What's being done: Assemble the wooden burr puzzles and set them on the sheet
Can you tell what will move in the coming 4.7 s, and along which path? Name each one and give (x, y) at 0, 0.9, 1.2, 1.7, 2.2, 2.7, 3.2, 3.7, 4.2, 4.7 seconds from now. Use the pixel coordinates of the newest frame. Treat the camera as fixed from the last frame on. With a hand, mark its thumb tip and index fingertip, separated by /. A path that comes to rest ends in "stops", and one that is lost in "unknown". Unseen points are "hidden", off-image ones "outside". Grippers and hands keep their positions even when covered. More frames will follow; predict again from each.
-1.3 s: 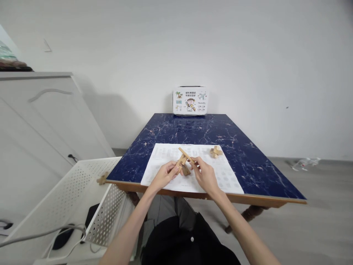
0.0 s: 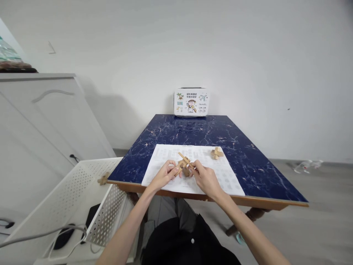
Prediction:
slotted wooden puzzle bar: (181, 166) (181, 162) (180, 163) (178, 161) (172, 156) (171, 155) (172, 156) (177, 162) (180, 168) (210, 157)
notched wooden puzzle bar: (186, 160) (180, 163) (179, 163) (177, 162) (171, 157) (170, 157) (172, 158) (177, 164) (180, 168) (211, 155)
flat wooden puzzle bar: (186, 172) hidden hidden hidden (184, 165) (176, 158) (175, 159) (177, 164) (178, 168) (209, 156)
left hand: (179, 167)/(177, 167) (179, 164)/(179, 173) (178, 165)/(178, 172) (176, 163)/(177, 170) (172, 160)/(173, 165) (170, 159)/(169, 165) (172, 160)/(170, 167) (176, 168)/(177, 176) (179, 177)/(181, 185) (171, 167)/(173, 170)
right hand: (194, 170)/(190, 170) (189, 170)/(187, 172) (187, 173)/(184, 175) (185, 173)/(184, 168) (187, 169)/(188, 169) (183, 161)/(180, 161) (182, 161)/(180, 159) (184, 164)/(181, 165) (187, 165)/(185, 171) (218, 158)/(215, 163)

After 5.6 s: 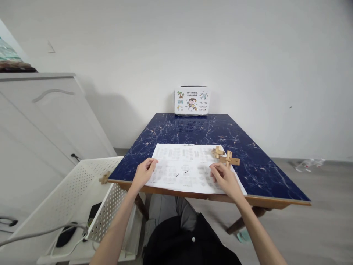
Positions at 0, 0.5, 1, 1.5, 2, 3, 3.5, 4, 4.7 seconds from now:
small chunky wooden burr puzzle: (218, 152) (218, 152) (218, 152) (218, 152) (218, 152) (218, 152) (216, 153) (205, 154) (186, 170)
left hand: (157, 162)/(157, 165) (157, 163)/(156, 166) (154, 163)/(153, 169) (152, 165)/(152, 169) (153, 164)/(151, 170) (153, 164)/(152, 169) (152, 165)/(151, 170) (153, 164)/(151, 170) (193, 181)/(190, 166)
right hand: (212, 168)/(211, 171) (211, 170)/(211, 173) (211, 170)/(211, 173) (211, 170)/(211, 173) (211, 170)/(211, 173) (211, 170)/(211, 174) (206, 157)/(215, 146) (206, 153)/(206, 157) (193, 169)/(190, 168)

